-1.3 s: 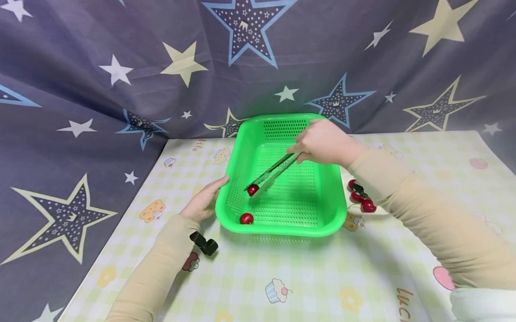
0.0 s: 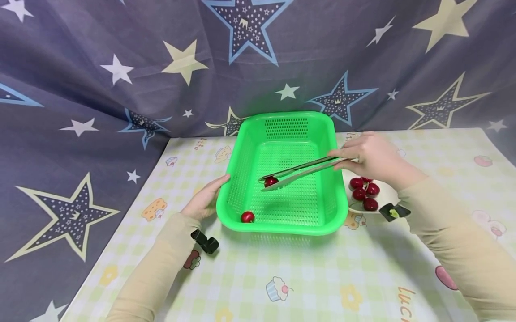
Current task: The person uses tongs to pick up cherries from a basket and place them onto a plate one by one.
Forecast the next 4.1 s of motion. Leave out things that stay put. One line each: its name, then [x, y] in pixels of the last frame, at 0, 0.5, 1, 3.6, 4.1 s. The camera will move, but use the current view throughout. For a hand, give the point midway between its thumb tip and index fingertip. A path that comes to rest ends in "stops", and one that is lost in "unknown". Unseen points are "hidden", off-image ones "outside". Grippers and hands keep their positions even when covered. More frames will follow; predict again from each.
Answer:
metal tongs: [302, 171] [338, 168] [375, 163] hidden [383, 151]
dark red cherry: [271, 182] [297, 171] [330, 159] [350, 199] [350, 199]
right hand: [323, 163] [362, 164] [402, 167] unknown

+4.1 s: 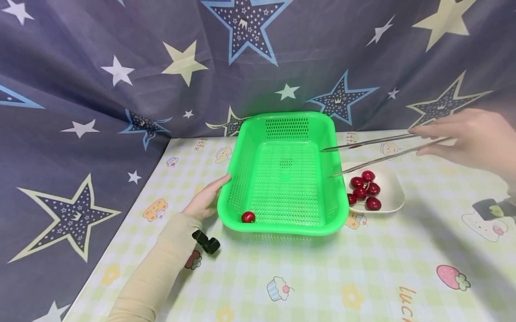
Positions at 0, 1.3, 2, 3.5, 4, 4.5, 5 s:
metal tongs: [383, 150] [274, 181] [262, 188] [311, 156] [384, 145] [404, 158] [392, 177]
bright red cherry: [248, 217] [248, 217] [246, 217] [269, 169] [337, 141] [359, 147] [347, 171]
right hand: [401, 144] [283, 161] [268, 174] [334, 146] [414, 145] [432, 157] [413, 181]

